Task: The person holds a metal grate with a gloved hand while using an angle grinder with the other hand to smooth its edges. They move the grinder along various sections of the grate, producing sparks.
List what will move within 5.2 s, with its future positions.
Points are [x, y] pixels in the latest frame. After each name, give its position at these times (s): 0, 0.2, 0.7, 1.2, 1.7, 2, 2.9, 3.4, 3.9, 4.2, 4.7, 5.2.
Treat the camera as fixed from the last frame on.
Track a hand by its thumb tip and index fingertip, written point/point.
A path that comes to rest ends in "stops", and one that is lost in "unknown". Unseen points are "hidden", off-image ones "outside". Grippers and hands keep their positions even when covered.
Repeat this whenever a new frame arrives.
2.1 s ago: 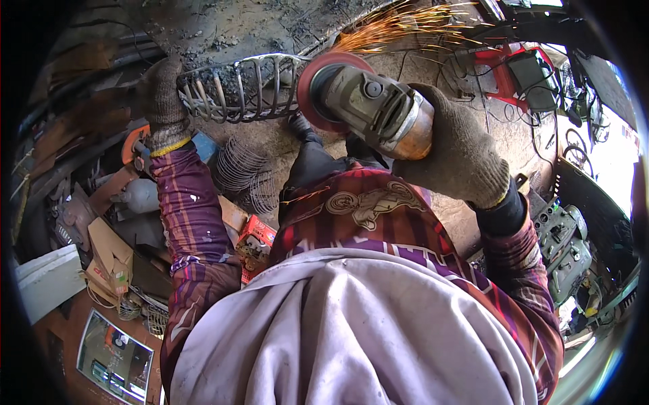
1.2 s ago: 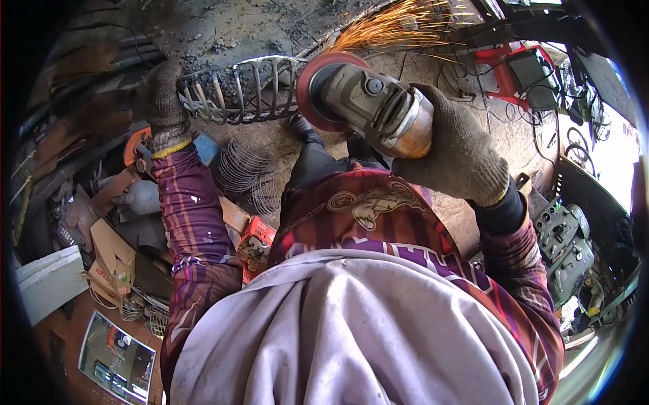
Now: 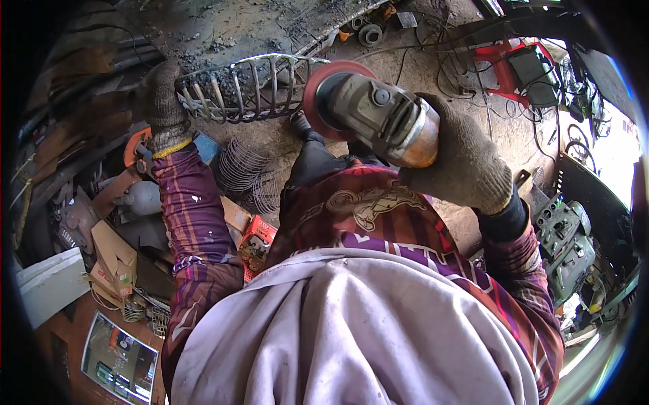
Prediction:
curved metal wire grate: [246, 88] [247, 89] [246, 89] [249, 88] [247, 89] [244, 90] [121, 166] [192, 45] [169, 54] [173, 56] [172, 59] [174, 72]
orange angle grinder with red disc: [398, 124] [399, 131] [390, 116] [412, 118] [417, 101] [413, 94] [475, 94] [458, 94] [425, 74] [423, 61] [427, 62] [408, 49]
left hand: [171, 67]/[172, 61] [169, 67]/[172, 61] [169, 66]/[173, 60] [170, 64]/[177, 61] [169, 75]/[167, 67] [172, 76]/[167, 64] [42, 228]/[52, 205] [162, 105]/[152, 84] [141, 135]/[150, 97] [138, 138]/[144, 94] [143, 142]/[140, 112] [165, 135]/[156, 114]
right hand: [401, 170]/[408, 102] [399, 181]/[406, 110] [400, 164]/[403, 94] [410, 165]/[418, 99] [428, 155]/[423, 81] [413, 147]/[418, 77] [471, 147]/[464, 79] [453, 143]/[445, 75] [426, 130]/[415, 52] [425, 113]/[412, 45] [428, 115]/[418, 40] [420, 101]/[399, 40]

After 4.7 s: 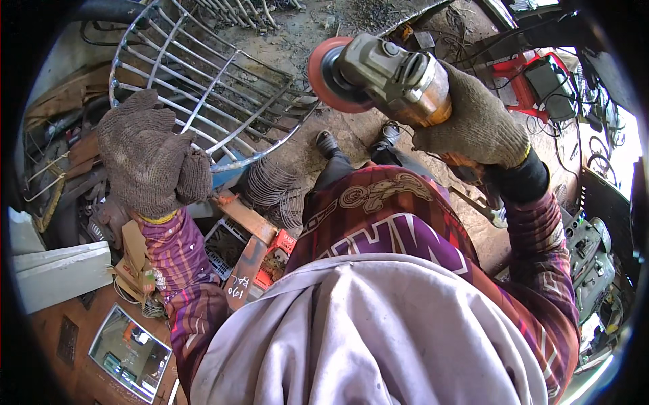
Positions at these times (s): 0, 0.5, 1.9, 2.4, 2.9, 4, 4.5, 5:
curved metal wire grate: [205, 93] [207, 105] [208, 97] [199, 99] [203, 93] [206, 125] [249, 126] [199, 173]
orange angle grinder with red disc: [416, 89] [398, 79] [421, 80] [408, 88] [416, 83] [445, 101] [418, 122] [436, 120]
left hand: [183, 156]/[180, 133] [201, 153]/[194, 136] [194, 150]/[183, 137] [188, 134]/[174, 130] [177, 131]/[170, 126] [111, 150]/[119, 147] [178, 124]/[183, 132] [112, 184]/[128, 180]
right hand: [418, 137]/[409, 69] [410, 126]/[392, 71] [417, 124]/[414, 69] [408, 138]/[400, 59] [411, 130]/[409, 67] [438, 146]/[440, 88] [418, 161]/[418, 108] [432, 165]/[429, 110]

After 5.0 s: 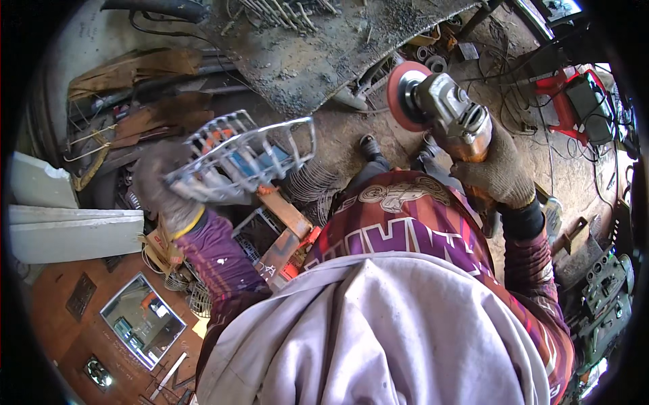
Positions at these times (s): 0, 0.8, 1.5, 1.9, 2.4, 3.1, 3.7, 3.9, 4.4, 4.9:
curved metal wire grate: [239, 157] [263, 74] [275, 80] [270, 78] [267, 77] [278, 65] [284, 67] [300, 90] [307, 87] [313, 86]
orange angle grinder with red disc: [463, 128] [487, 131] [466, 121] [445, 127] [441, 120] [488, 120] [479, 123] [479, 127] [474, 129] [487, 141]
left hand: [157, 155]/[173, 154] [223, 107]/[215, 103] [244, 107]/[229, 94] [242, 110]/[228, 98] [242, 109]/[232, 95] [317, 134]/[293, 115] [278, 109]/[247, 116] [253, 118]/[230, 118] [258, 103]/[242, 95] [269, 101]/[247, 95]
right hand: [456, 171]/[458, 117] [476, 168]/[483, 121] [458, 163]/[466, 107] [441, 166]/[451, 105] [436, 164]/[442, 98] [473, 163]/[484, 109] [465, 171]/[479, 104] [466, 179]/[481, 103] [460, 176]/[485, 97] [475, 183]/[497, 107]

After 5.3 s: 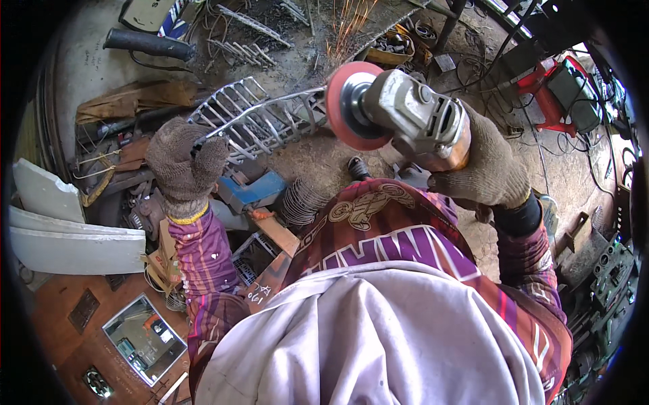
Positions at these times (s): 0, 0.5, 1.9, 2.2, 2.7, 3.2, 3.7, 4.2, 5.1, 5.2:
curved metal wire grate: [259, 119] [273, 115] [240, 112] [226, 103] [218, 105] [224, 107] [242, 103] [254, 98] [275, 105] [279, 107]
orange angle grinder with red disc: [433, 130] [431, 142] [426, 135] [414, 126] [395, 121] [409, 122] [419, 134] [405, 127] [400, 127] [397, 127]
left hand: [224, 138]/[208, 129] [231, 110]/[210, 112] [206, 127]/[188, 123] [190, 139]/[180, 124] [174, 144]/[170, 134] [181, 132]/[177, 124] [195, 106]/[188, 112] [217, 98]/[198, 98] [257, 75]/[241, 75] [267, 77]/[253, 71]
right hand: [432, 183]/[431, 105] [433, 184]/[435, 110] [424, 176]/[429, 103] [414, 183]/[410, 96] [410, 196]/[374, 108] [416, 190]/[396, 91] [420, 188]/[413, 112] [404, 173]/[406, 100] [400, 167]/[402, 99] [400, 166]/[400, 101]

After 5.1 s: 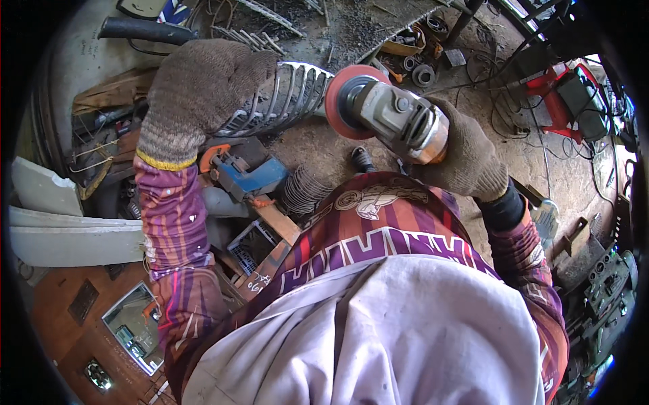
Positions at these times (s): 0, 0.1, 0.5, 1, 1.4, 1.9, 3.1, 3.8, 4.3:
curved metal wire grate: [283, 99] [287, 101] [300, 114] [306, 116] [308, 121] [308, 121] [302, 120] [267, 91] [249, 89]
orange angle grinder with red disc: [415, 129] [412, 128] [411, 130] [407, 134] [407, 139] [411, 136] [418, 139] [460, 143] [468, 129]
left hand: [264, 66]/[246, 65] [274, 68]/[259, 61] [291, 72]/[311, 54] [309, 79]/[292, 61] [308, 91]/[301, 67] [305, 83]/[292, 65] [307, 84]/[269, 74] [227, 67]/[217, 70] [174, 64]/[181, 64]
right hand: [412, 170]/[418, 99] [412, 169]/[415, 100] [418, 165]/[412, 100] [418, 162]/[410, 102] [421, 167]/[411, 113] [431, 169]/[411, 101] [431, 171]/[419, 110] [451, 179]/[458, 131] [464, 168]/[463, 119]

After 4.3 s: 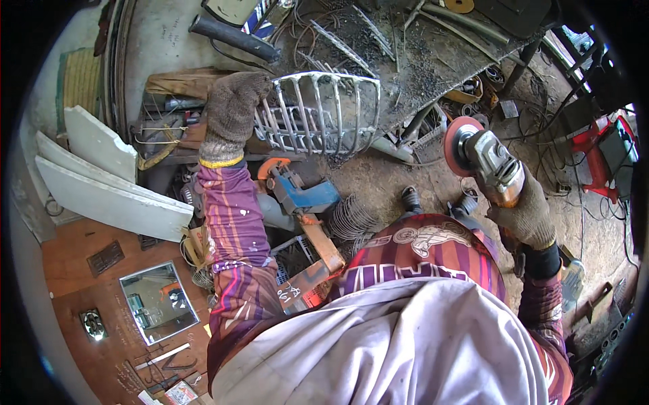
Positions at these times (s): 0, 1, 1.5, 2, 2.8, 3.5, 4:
curved metal wire grate: [317, 112] [347, 57] stops
orange angle grinder with red disc: [501, 175] [545, 167] [515, 95] [482, 71] [418, 37] [425, 42] [433, 46]
left hand: [258, 77]/[263, 78] [324, 67]/[314, 76] [496, 199]/[490, 159] [469, 170]/[469, 132] [466, 99]/[440, 99] [482, 90]/[468, 96] [375, 44]/[340, 35]
right hand: [493, 212]/[498, 166] [526, 191]/[541, 153] [504, 101]/[511, 74] [483, 63]/[466, 46] [404, 34]/[423, 36] [424, 56]/[431, 48] [426, 51]/[435, 39]

